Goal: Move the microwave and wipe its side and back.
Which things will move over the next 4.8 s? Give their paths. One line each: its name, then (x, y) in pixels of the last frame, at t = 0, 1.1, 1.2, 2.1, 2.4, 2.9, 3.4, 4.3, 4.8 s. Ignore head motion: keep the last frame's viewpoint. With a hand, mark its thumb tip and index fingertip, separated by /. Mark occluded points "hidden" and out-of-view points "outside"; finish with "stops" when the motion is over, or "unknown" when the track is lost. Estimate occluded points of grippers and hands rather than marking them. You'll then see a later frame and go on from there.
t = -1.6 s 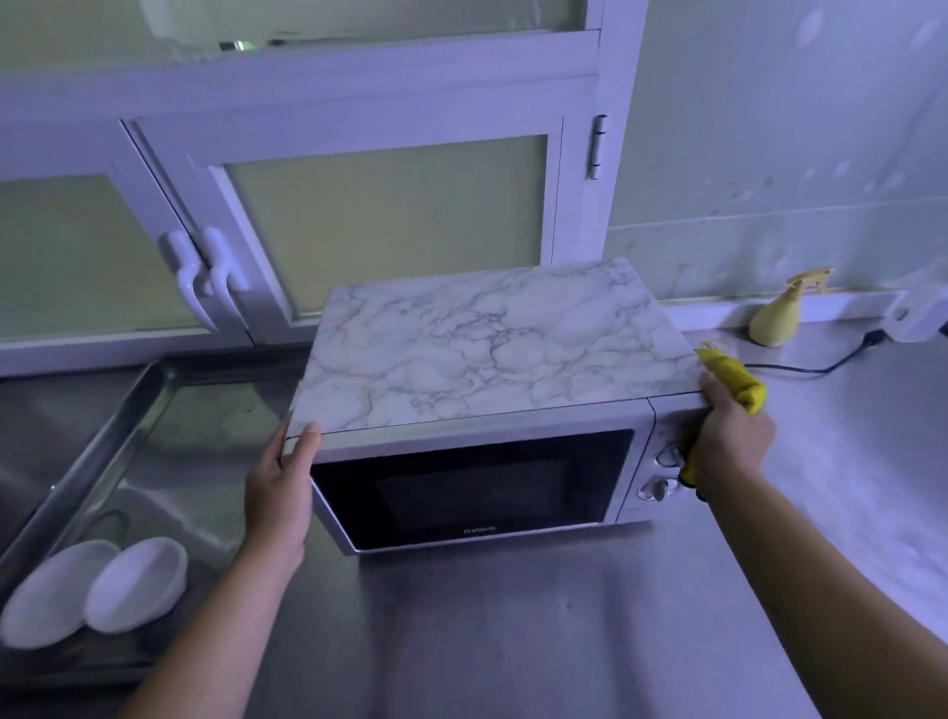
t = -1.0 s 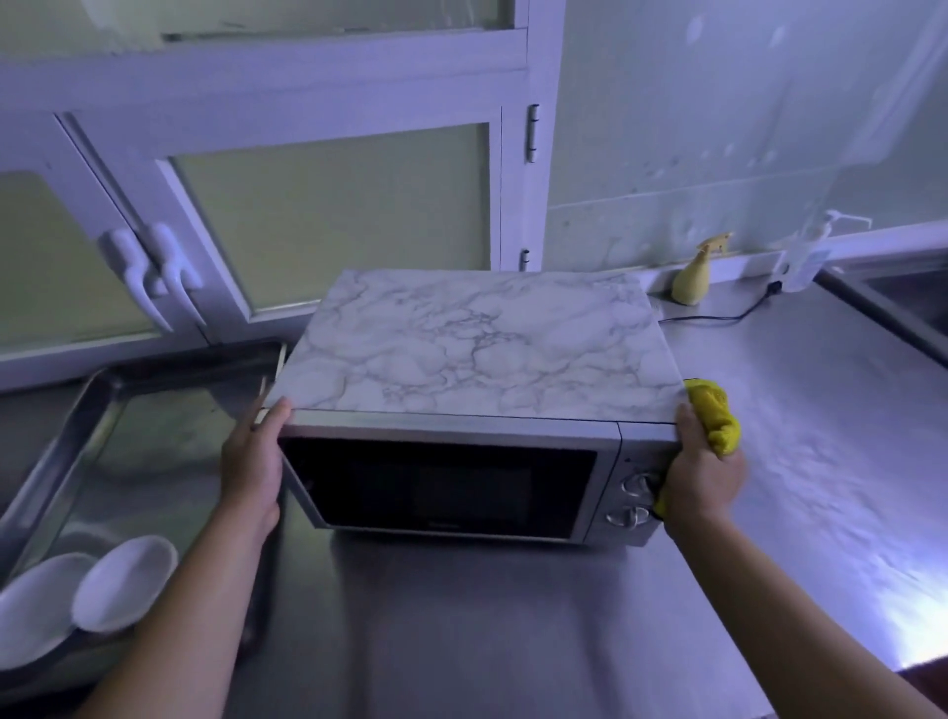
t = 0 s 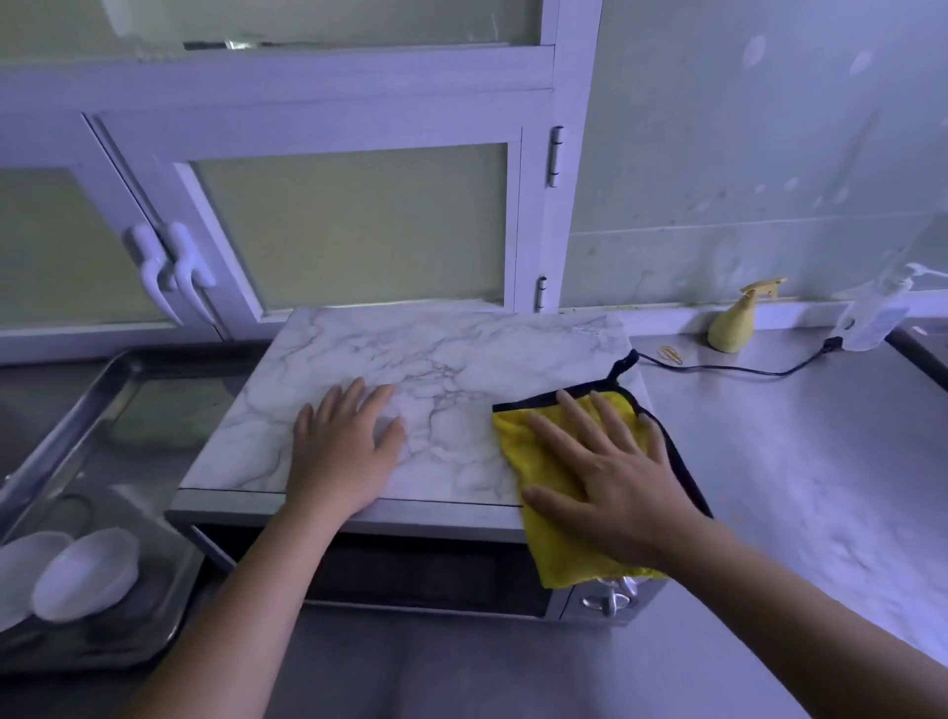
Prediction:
yellow cloth with black trim: (592, 482) (533, 457) (512, 503) (377, 343) (299, 380) (340, 506) (641, 551) (840, 645) outside
left hand: (394, 418)/(387, 382) (375, 419)/(384, 390) (348, 417)/(355, 383) (176, 395)/(179, 377) (159, 383)/(170, 378) (226, 417)/(229, 403) (477, 524)/(482, 487) (790, 632)/(760, 613) (779, 640)/(803, 611)
right hand: (530, 480)/(530, 403) (461, 447)/(489, 386) (441, 489)/(463, 417) (318, 321)/(347, 299) (224, 373)/(258, 339) (275, 536)/(284, 445) (607, 575)/(616, 476) (886, 583)/(823, 599) (835, 711)/(804, 705)

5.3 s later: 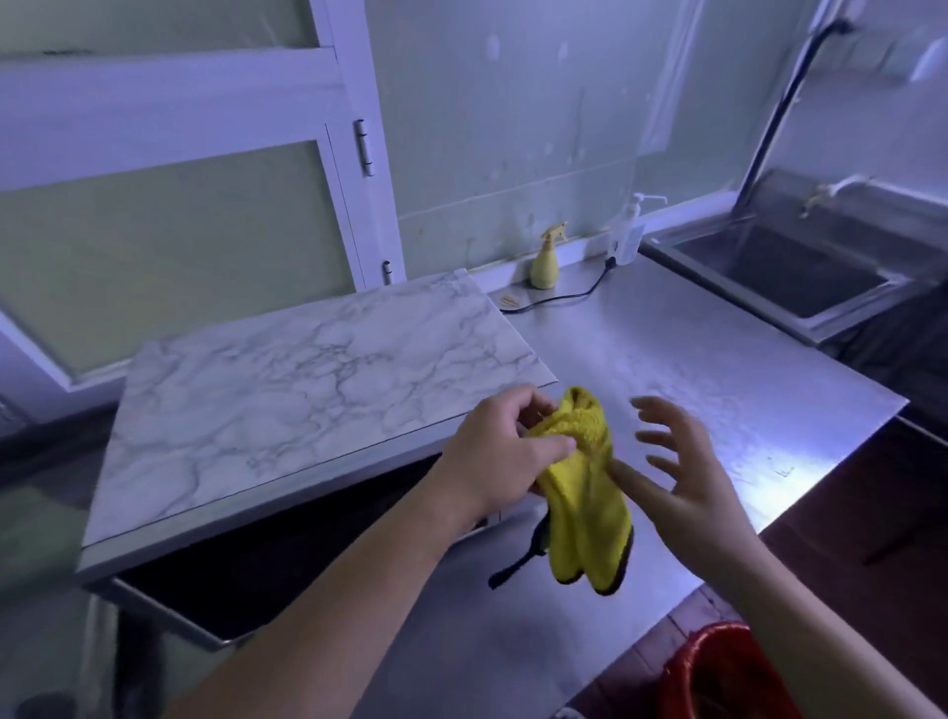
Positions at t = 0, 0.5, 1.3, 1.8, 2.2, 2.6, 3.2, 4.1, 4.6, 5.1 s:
yellow cloth with black trim: (584, 489) (605, 547) (554, 428) (550, 502) (596, 500) (510, 447) (506, 489) (565, 542) (511, 470) (521, 536)
left hand: (576, 439)/(568, 423) (558, 393)/(561, 385) (502, 367)/(499, 340) (502, 367)/(499, 341) (498, 363)/(496, 338) (489, 359)/(495, 337) (486, 356)/(498, 336) stops
right hand: (601, 466)/(622, 403) (606, 524)/(611, 510) (564, 426)/(570, 402) (549, 530)/(552, 494) (594, 502)/(592, 486) (510, 456)/(515, 415) (492, 507)/(526, 472) (561, 518)/(557, 527) (505, 463)/(514, 447) (527, 544)/(516, 518)

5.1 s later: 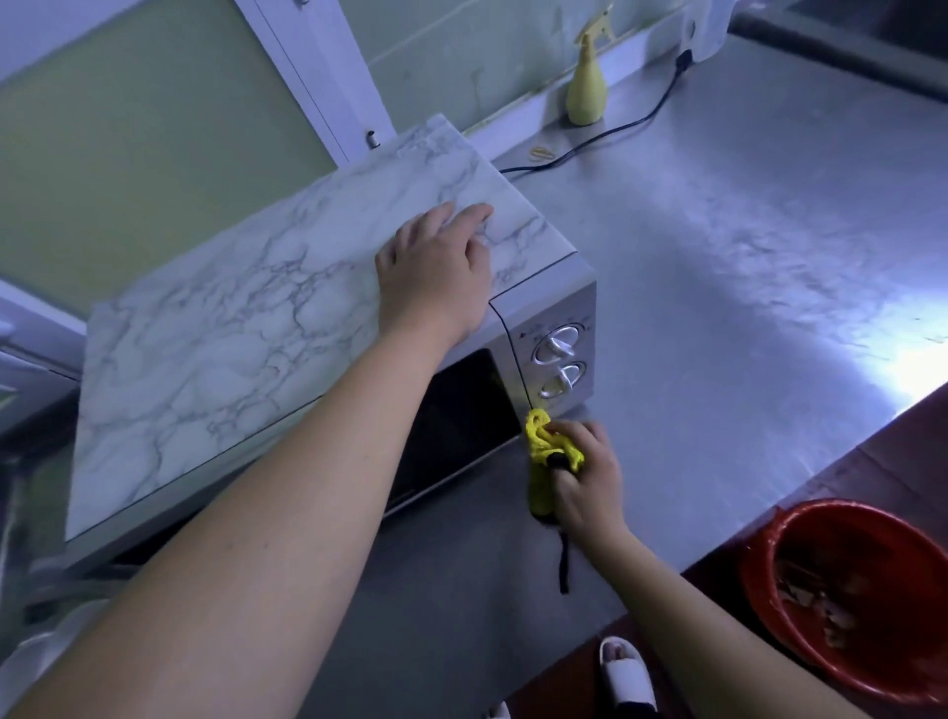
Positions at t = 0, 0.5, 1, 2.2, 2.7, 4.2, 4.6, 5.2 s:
yellow cloth with black trim: (548, 460) (604, 408) (607, 376) (600, 370) (602, 405) (543, 383) (558, 402) (553, 402)
right hand: (554, 470)/(542, 439) (599, 374)/(590, 341) (621, 383)/(598, 350) (604, 366)/(590, 347) (606, 393)/(595, 364) (545, 393)/(545, 349) (550, 410)/(560, 366) (540, 421)/(557, 367)

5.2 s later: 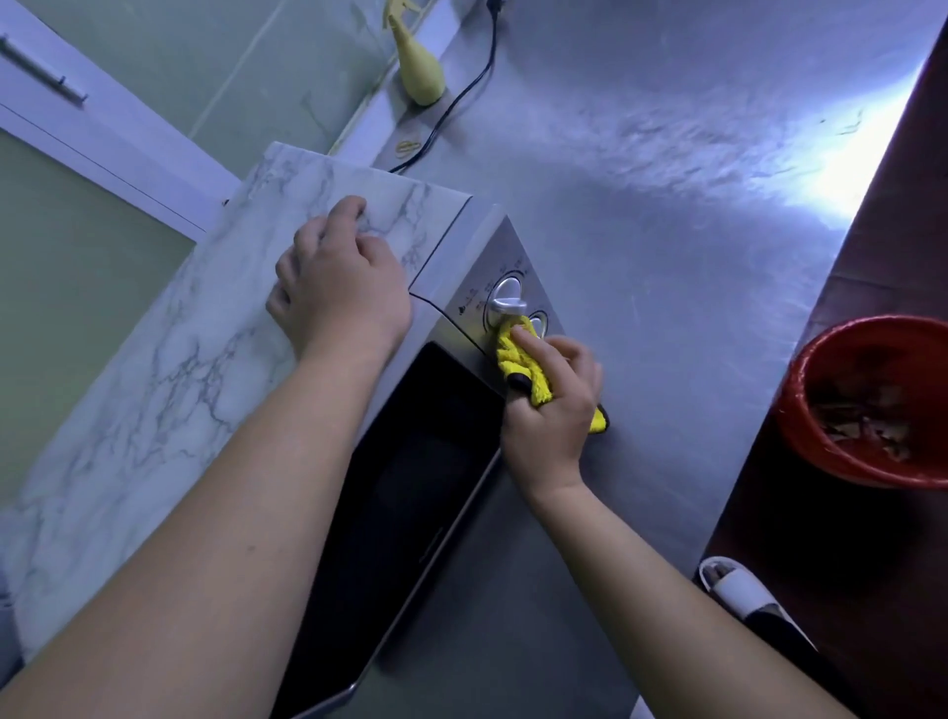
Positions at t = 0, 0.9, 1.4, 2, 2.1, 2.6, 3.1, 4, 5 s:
yellow cloth with black trim: (530, 368) (561, 421) (560, 370) (565, 410) (551, 377) (551, 425) (539, 424) (541, 440) (491, 114)
left hand: (350, 241)/(355, 200) (354, 241)/(355, 202) (357, 240)/(357, 202) (357, 240)/(359, 202) (355, 236)/(355, 201) (352, 238)/(354, 202) (354, 237)/(356, 200) (357, 239)/(355, 203) (346, 249)/(351, 232)
right hand: (527, 393)/(516, 331) (579, 410)/(555, 371) (564, 379)/(566, 330) (582, 435)/(544, 375) (567, 408)/(536, 347) (576, 450)/(539, 383) (560, 446)/(526, 382) (576, 448)/(512, 409) (471, 49)/(463, 53)

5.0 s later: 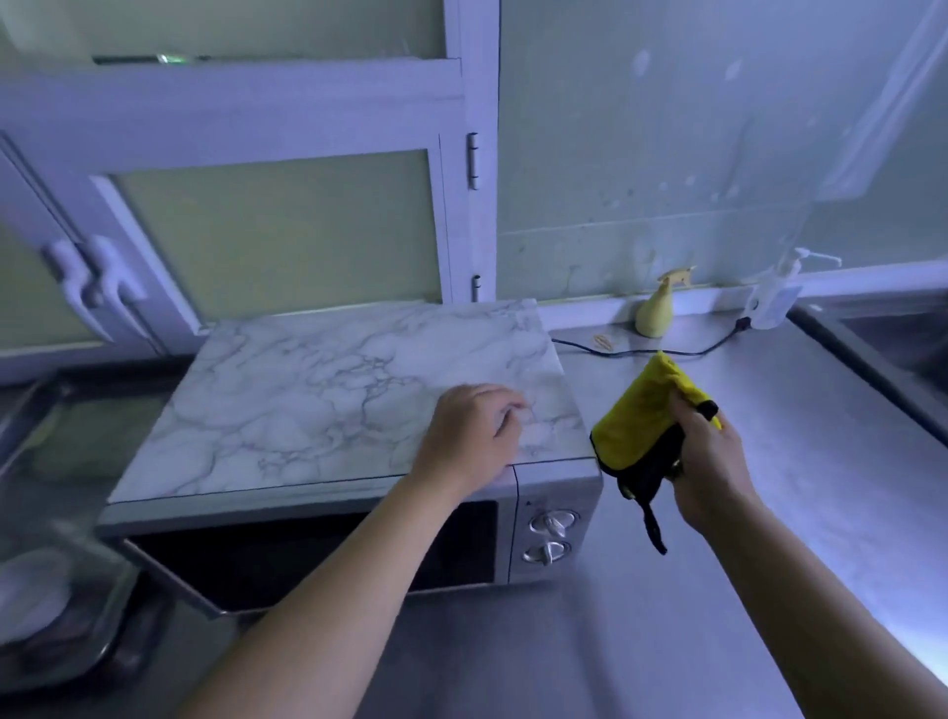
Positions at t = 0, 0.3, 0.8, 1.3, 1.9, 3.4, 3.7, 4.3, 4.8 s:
marble-topped microwave: (363, 452) (363, 452) (363, 452) (401, 434) (457, 449) (453, 397) stops
yellow cloth with black trim: (649, 427) (578, 285) (493, 291) (544, 312) (639, 438) (649, 543) (613, 558) (555, 609) (513, 674)
left hand: (509, 411)/(520, 403) (352, 466)/(295, 433) (392, 436)/(314, 499) (369, 428)/(305, 456) (371, 379)/(344, 366) (485, 601)/(476, 540) (588, 612)/(588, 584) (511, 602)/(541, 569) outside/(556, 712)
right hand: (669, 392)/(664, 388) (582, 261)/(576, 250) (487, 298)/(489, 292) (541, 319)/(546, 315) (632, 452)/(644, 455) (652, 553)/(634, 505) (630, 512)/(615, 505) (565, 613)/(582, 559) (542, 654)/(493, 646)

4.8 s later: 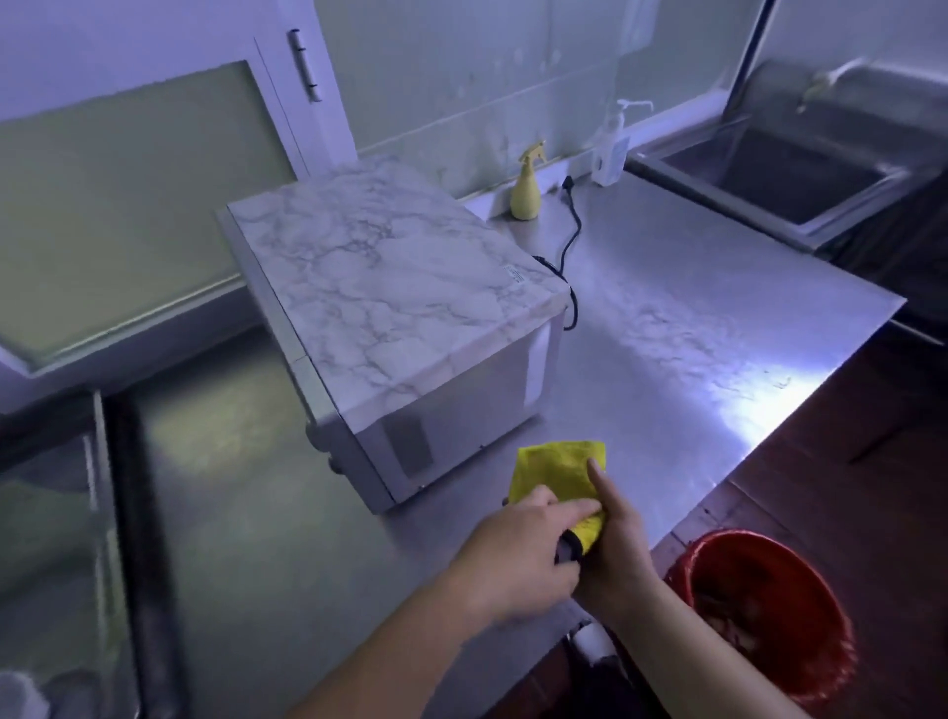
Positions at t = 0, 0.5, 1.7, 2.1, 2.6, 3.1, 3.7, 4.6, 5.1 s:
yellow cloth with black trim: (560, 489) (599, 376) (472, 474) (508, 310) (544, 400) (521, 445) (497, 373) (449, 381) (490, 437)
left hand: (572, 556)/(603, 495) (455, 278)/(453, 253) stops
right hand: (577, 462)/(532, 485) (577, 354)/(634, 313) (514, 438)/(477, 435) (488, 325)/(528, 281) (534, 388)/(559, 384) (556, 405)/(517, 408) (478, 380)/(514, 352) (434, 380)/(479, 348) (472, 428)/(500, 428)

